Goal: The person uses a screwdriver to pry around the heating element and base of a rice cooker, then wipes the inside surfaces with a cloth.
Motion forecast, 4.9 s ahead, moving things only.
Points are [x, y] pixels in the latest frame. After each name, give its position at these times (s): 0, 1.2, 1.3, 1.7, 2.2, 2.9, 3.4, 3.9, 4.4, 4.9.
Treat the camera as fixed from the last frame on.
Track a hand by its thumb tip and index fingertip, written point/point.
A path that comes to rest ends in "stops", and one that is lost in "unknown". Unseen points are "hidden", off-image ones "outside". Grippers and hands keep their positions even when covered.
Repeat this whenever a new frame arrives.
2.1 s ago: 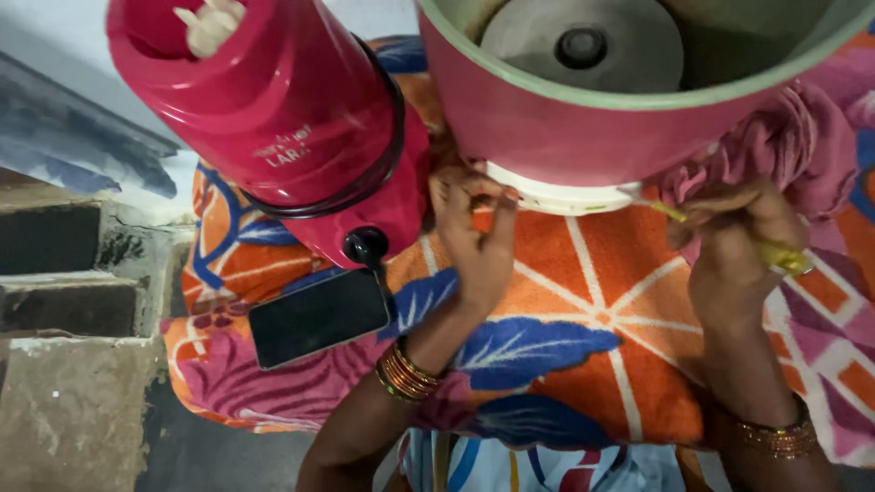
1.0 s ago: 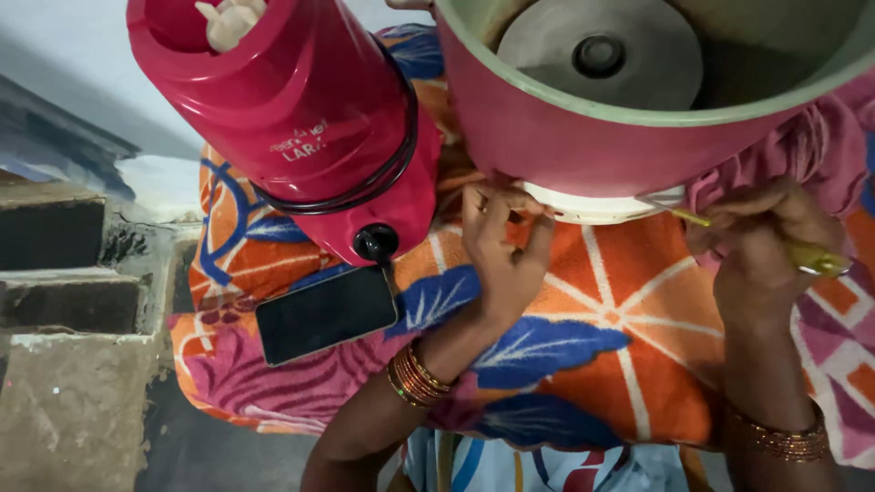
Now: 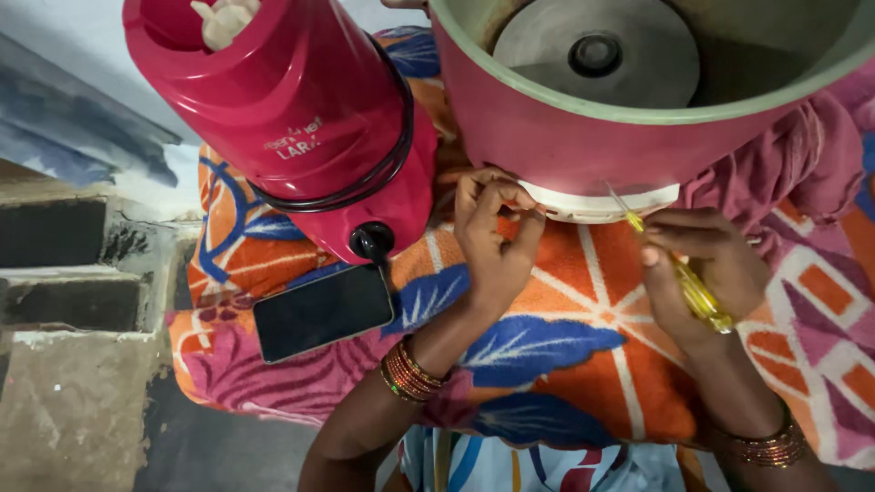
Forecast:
yellow-handled screwdriver: [670, 260] [638, 275] [641, 271] [648, 271] [650, 269] [637, 271] [625, 272] [615, 270] [627, 270] [635, 273]
right hand: [646, 239]/[656, 231] [608, 241]/[623, 240] [614, 244]/[629, 244] [618, 247]/[639, 248] [628, 248]/[638, 248] [608, 248]/[623, 245] [615, 248]/[629, 256] [588, 250]/[602, 245] [603, 244]/[618, 254] [608, 243]/[622, 243]

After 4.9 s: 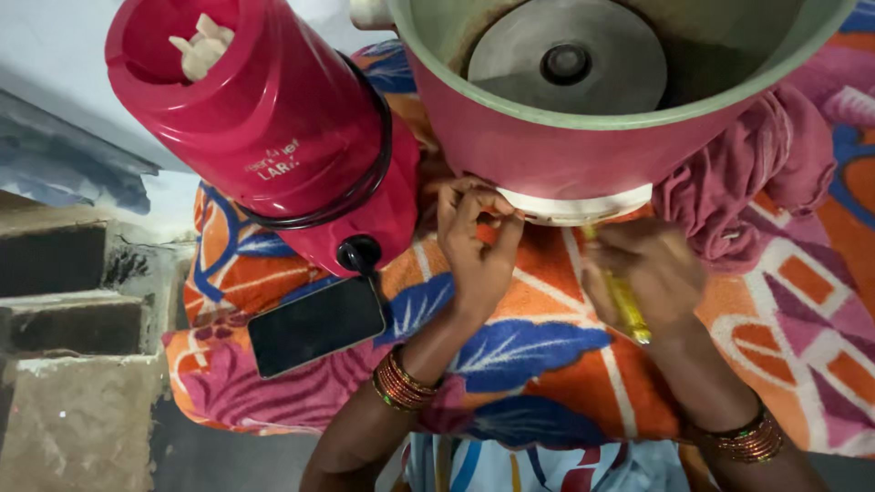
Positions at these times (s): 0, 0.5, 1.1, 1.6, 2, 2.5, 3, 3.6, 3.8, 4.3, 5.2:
right hand: [583, 246]/[595, 246] [587, 252]/[602, 246] [582, 254]/[596, 251] [589, 247]/[602, 243] [577, 248]/[590, 246] [578, 244]/[592, 249] [593, 246]/[610, 240] [575, 254]/[598, 251] [591, 245]/[612, 240] [593, 247]/[610, 247] [589, 245]/[605, 247]

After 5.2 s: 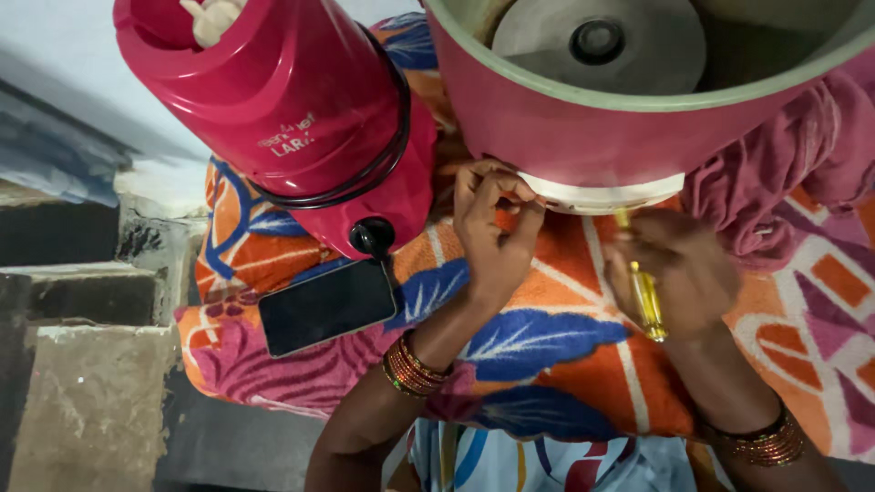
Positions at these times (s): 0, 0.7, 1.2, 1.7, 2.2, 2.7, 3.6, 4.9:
yellow-handled screwdriver: [637, 264] [620, 264] [608, 261] [609, 260] [637, 259] [671, 261] [715, 252] [692, 260]
left hand: [537, 200]/[524, 197] [534, 198]/[524, 196] [534, 201]/[524, 196] [533, 199]/[523, 194] [532, 199]/[524, 192] [552, 207]/[527, 168] [570, 213]/[568, 186] [564, 213]/[547, 234]
right hand: [610, 236]/[628, 239] [591, 232]/[603, 237] [585, 232]/[602, 236] [593, 242]/[595, 236] [605, 224]/[623, 232] [631, 237]/[651, 227] [678, 223]/[699, 214] [665, 233]/[668, 215]

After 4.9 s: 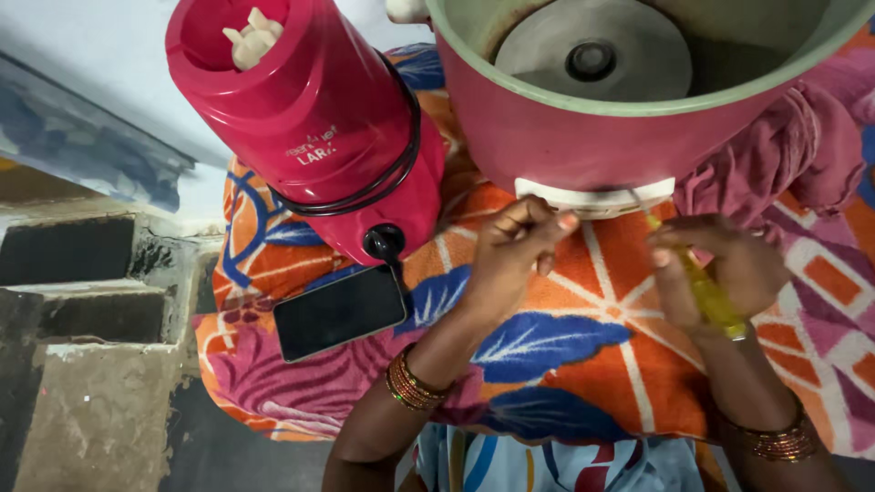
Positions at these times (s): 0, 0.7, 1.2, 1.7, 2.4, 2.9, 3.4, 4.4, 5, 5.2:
yellow-handled screwdriver: [688, 265] [595, 263] [527, 221] [509, 211] [515, 218] [538, 215] [498, 223] [501, 204] [503, 213] [508, 216]
left hand: [564, 222]/[549, 242] [576, 229]/[582, 238] [516, 207]/[523, 207] [525, 201]/[526, 183] [547, 197]/[530, 211] [573, 188]/[558, 201] [528, 199]/[510, 215] [534, 176]/[513, 196] [542, 184]/[521, 198] [553, 190]/[529, 204]
right hand: [660, 239]/[663, 223] [564, 266]/[585, 248] [549, 284]/[561, 230] [606, 223]/[614, 216] [609, 223]/[613, 221] [607, 231]/[612, 229] stops

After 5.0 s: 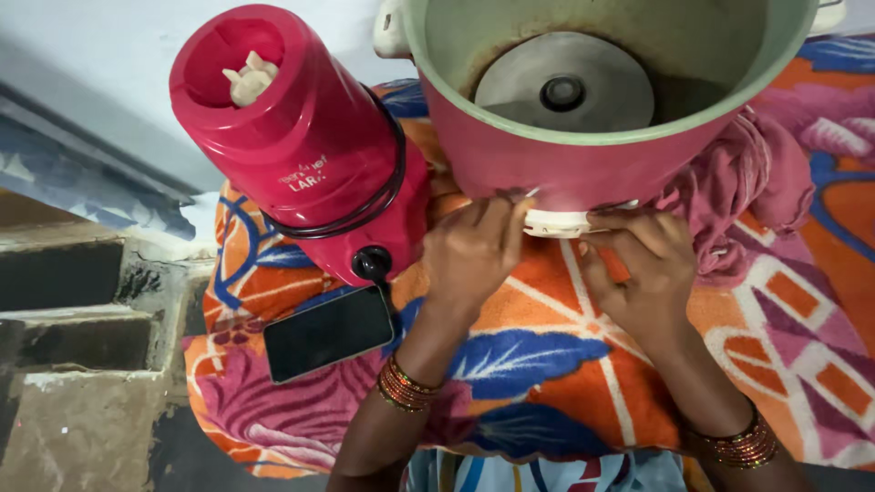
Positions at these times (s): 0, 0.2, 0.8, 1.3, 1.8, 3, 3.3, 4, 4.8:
left hand: [525, 199]/[507, 213] [536, 204]/[514, 218] [525, 198]/[514, 202] [520, 195]/[499, 210] [537, 207]/[515, 218] [535, 199]/[507, 218] [532, 196]/[504, 214] [545, 207]/[516, 219] [529, 192]/[508, 202]

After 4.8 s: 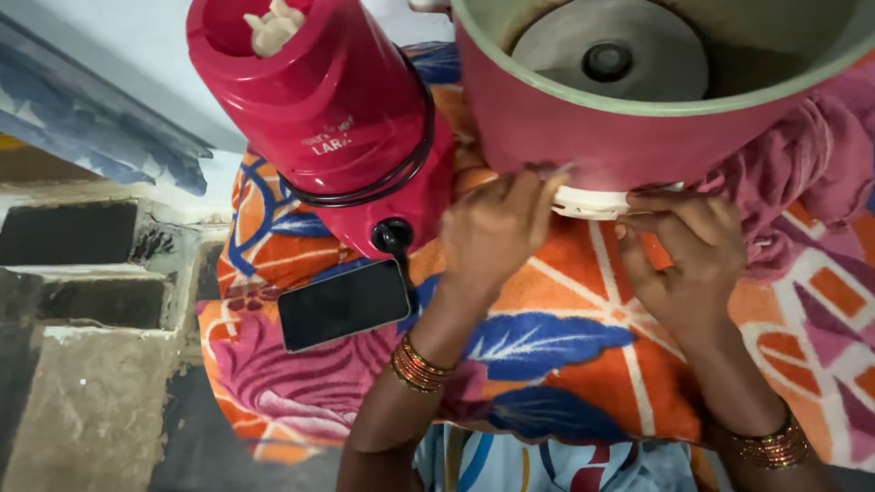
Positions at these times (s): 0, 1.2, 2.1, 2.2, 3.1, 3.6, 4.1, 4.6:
left hand: [563, 173]/[539, 183] [562, 181]/[544, 185] [573, 188]/[540, 201] [564, 181]/[534, 195] [571, 188]/[536, 206] [560, 179]/[530, 193] [560, 187]/[540, 186] [564, 185]/[529, 204]

